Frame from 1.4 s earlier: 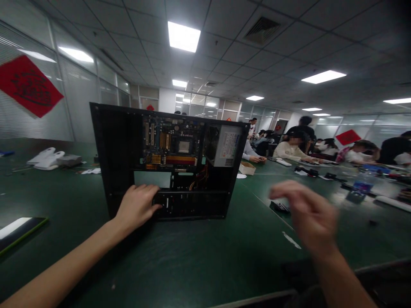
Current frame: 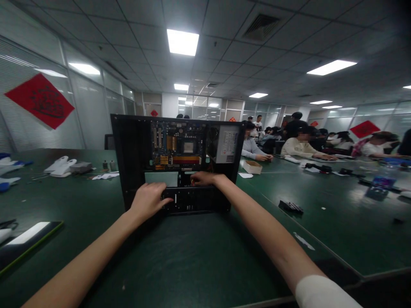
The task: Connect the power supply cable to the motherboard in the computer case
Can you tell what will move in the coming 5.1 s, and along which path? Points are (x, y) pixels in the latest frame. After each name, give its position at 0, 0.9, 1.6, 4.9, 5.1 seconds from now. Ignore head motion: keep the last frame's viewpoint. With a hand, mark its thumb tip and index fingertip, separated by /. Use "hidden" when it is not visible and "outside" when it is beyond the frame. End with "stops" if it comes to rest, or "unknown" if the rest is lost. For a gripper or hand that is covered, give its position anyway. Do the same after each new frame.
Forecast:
multicolored power supply cable bundle: (202, 175) (186, 194) (178, 198) (208, 193) (212, 185)
left hand: (170, 198)/(164, 193) (170, 197)/(168, 180) (171, 200)/(173, 184) (202, 204)/(203, 202) (206, 182)/(207, 179)
right hand: (195, 184)/(191, 184) (192, 189)/(188, 186) (179, 206)/(178, 199) (210, 164)/(204, 158) (194, 164)/(193, 165)

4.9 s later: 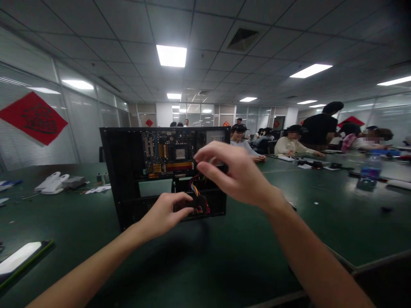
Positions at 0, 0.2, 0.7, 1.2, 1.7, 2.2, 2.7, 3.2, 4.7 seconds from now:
multicolored power supply cable bundle: (198, 198) (200, 190) (188, 182) (189, 183) (193, 186) (192, 189) (193, 190) (193, 190) (191, 181)
left hand: (194, 210)/(196, 207) (196, 188)/(197, 185) (184, 175)/(187, 170) (182, 179)/(188, 170) (182, 183)/(190, 163) (182, 184)/(192, 167) (182, 185)/(192, 166) (181, 187)/(190, 168) (181, 169)/(182, 166)
right hand: (193, 170)/(189, 164) (183, 171)/(182, 172) (181, 164)/(178, 159) (180, 167)/(178, 162) (180, 169)/(173, 160) (181, 181)/(173, 162) (182, 182)/(171, 164) (184, 184)/(170, 166) (178, 166)/(177, 154)

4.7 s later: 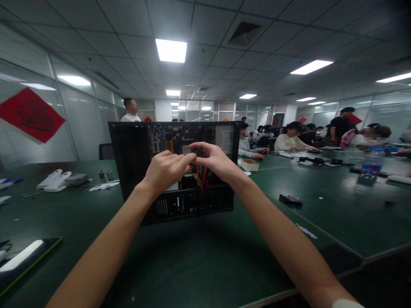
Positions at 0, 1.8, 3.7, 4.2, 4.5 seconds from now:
multicolored power supply cable bundle: (201, 176) (193, 178) (189, 181) stops
left hand: (191, 163)/(192, 161) (179, 170)/(181, 169) (181, 174)/(183, 175) stops
right hand: (189, 161)/(186, 148) (198, 175)/(195, 175) (196, 178)/(195, 178) stops

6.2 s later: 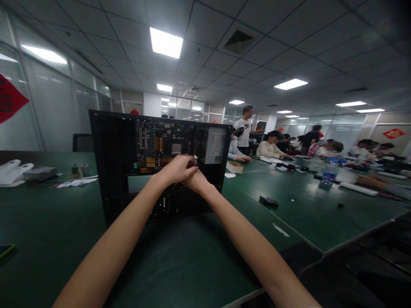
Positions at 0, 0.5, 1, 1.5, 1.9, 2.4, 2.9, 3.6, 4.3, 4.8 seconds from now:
left hand: (197, 168)/(194, 169) (195, 170)/(194, 170) (195, 171)/(193, 170) (190, 167)/(192, 167) (177, 173)/(170, 175) (172, 180)/(166, 183) (169, 178)/(166, 183) (172, 174)/(170, 172) (170, 171)/(169, 173) (169, 172)/(169, 172)

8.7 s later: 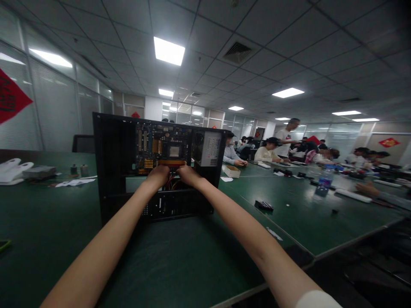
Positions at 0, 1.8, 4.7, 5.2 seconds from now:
black computer case: (161, 169) (161, 169) (143, 174) (146, 173)
right hand: (181, 174)/(176, 176) (180, 173)/(179, 175) (94, 221)/(97, 216) (96, 226)/(99, 223)

